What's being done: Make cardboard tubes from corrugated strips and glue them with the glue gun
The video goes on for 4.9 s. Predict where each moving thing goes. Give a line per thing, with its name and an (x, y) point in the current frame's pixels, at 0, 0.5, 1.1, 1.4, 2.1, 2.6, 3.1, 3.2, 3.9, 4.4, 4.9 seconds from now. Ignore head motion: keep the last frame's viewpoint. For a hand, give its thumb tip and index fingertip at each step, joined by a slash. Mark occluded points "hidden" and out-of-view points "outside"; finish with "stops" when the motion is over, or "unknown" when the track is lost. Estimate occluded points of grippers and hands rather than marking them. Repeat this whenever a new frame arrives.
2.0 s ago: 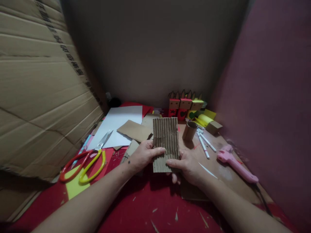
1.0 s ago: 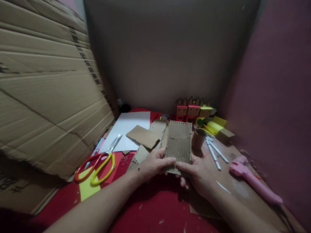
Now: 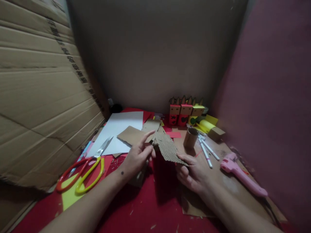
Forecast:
corrugated cardboard strip: (168, 148) (141, 123) (151, 139) (165, 148) (149, 130) (163, 140) (165, 145) (167, 147) (168, 141) (167, 146) (169, 146)
left hand: (158, 149)/(161, 138) (128, 126)/(132, 133) (150, 142)/(154, 137) (159, 156)/(164, 146) (137, 132)/(137, 138) (148, 139)/(144, 135) (156, 160)/(166, 156) (160, 163)/(169, 156) (163, 155)/(170, 153) (164, 158)/(170, 155) (165, 161)/(171, 158)
right hand: (176, 154)/(181, 167) (178, 151)/(165, 158) (178, 156)/(175, 143) (173, 166)/(170, 156) (174, 156)/(173, 152) (182, 155)/(177, 150) (176, 166)/(172, 156) (175, 167)/(173, 158) (174, 161)/(172, 156) (173, 161)/(173, 160) (174, 160)/(172, 160)

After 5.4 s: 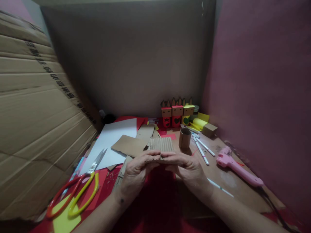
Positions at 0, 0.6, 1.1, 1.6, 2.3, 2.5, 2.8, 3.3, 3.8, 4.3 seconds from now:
corrugated cardboard strip: (161, 150) (161, 157) (166, 168) (163, 164) (164, 169) (164, 170) (165, 162) (163, 163) (164, 164) (170, 168)
left hand: (157, 164)/(162, 158) (157, 166)/(164, 159) (157, 168)/(163, 163) (154, 166)/(161, 160) (154, 168)/(160, 164) (151, 167)/(159, 162) (153, 166)/(161, 160) (153, 168)/(160, 159) (163, 196)/(168, 168) (169, 197)/(177, 187)
right hand: (167, 164)/(163, 157) (168, 167)/(164, 164) (167, 174)/(162, 170) (170, 168)/(165, 163) (168, 168)/(164, 167) (166, 172)/(161, 166) (168, 168)/(163, 164) (172, 166)/(164, 160) (177, 153)/(174, 139) (175, 157)/(171, 147)

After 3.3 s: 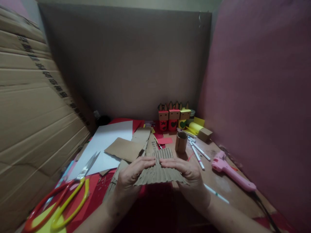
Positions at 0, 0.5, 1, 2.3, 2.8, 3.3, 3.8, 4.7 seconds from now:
corrugated cardboard strip: (160, 168) (161, 169) (167, 173) (159, 176) (159, 171) (157, 163) stops
left hand: (149, 173)/(156, 164) (159, 204)/(165, 173) (166, 204)/(174, 193) (155, 173)/(162, 177) (152, 162)/(156, 170) (152, 160)/(157, 164) (157, 165)/(160, 166) (157, 164)/(161, 164)
right hand: (169, 171)/(162, 165) (174, 158)/(172, 144) (172, 162)/(168, 151) (165, 176)/(150, 170) (173, 176)/(160, 159) (168, 160)/(164, 169) (164, 164)/(160, 167) (164, 162)/(159, 164)

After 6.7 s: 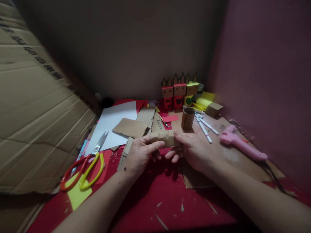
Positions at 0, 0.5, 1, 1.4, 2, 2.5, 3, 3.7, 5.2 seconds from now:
left hand: (165, 143)/(166, 141) (166, 143)/(167, 142) (160, 138)/(161, 140) (160, 138)/(160, 140) (157, 136)/(158, 140) (161, 139)/(162, 141) (166, 144)/(167, 138) (159, 138)/(162, 133) (163, 141)/(166, 143)
right hand: (171, 135)/(165, 141) (170, 137)/(168, 137) (175, 130)/(167, 137) (169, 138)/(165, 140) (171, 136)/(170, 141) (169, 138)/(169, 141) (167, 142)/(166, 143) (171, 140)/(169, 137) (172, 140)/(169, 140)

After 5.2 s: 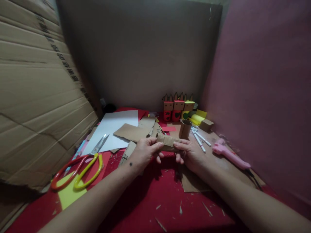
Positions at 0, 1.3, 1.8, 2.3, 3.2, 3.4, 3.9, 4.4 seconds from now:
corrugated cardboard strip: (167, 142) (159, 135) (159, 136) (159, 136) (159, 137) (159, 137) (159, 137) (156, 136)
pink glue gun: (229, 155) (230, 144) (200, 134) (179, 153) (174, 150) (172, 148) (189, 142) (205, 135)
left hand: (165, 144)/(167, 147) (157, 140)/(158, 140) (154, 139)/(157, 139) (154, 141)/(159, 141) (155, 143)/(160, 140) (155, 145)/(161, 141) (155, 143)/(161, 140) (152, 143)/(155, 141)
right hand: (172, 144)/(169, 144) (230, 151)/(227, 141) (190, 144)/(183, 132) (169, 145)/(166, 138) (174, 159)/(162, 142) (169, 157)/(159, 140) unknown

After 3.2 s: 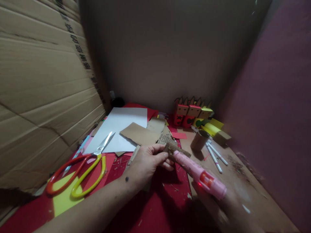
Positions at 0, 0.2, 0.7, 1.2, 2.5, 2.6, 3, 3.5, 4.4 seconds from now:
pink glue gun: (198, 173) (197, 173) (221, 169) (247, 164) hidden hidden hidden hidden (257, 153)
translucent glue stick: hidden hidden hidden hidden hidden hidden (160, 99) (179, 103) (264, 221)
left hand: (170, 155)/(176, 153) (170, 158)/(177, 155) (171, 156)/(177, 153) (165, 153)/(168, 151) unknown

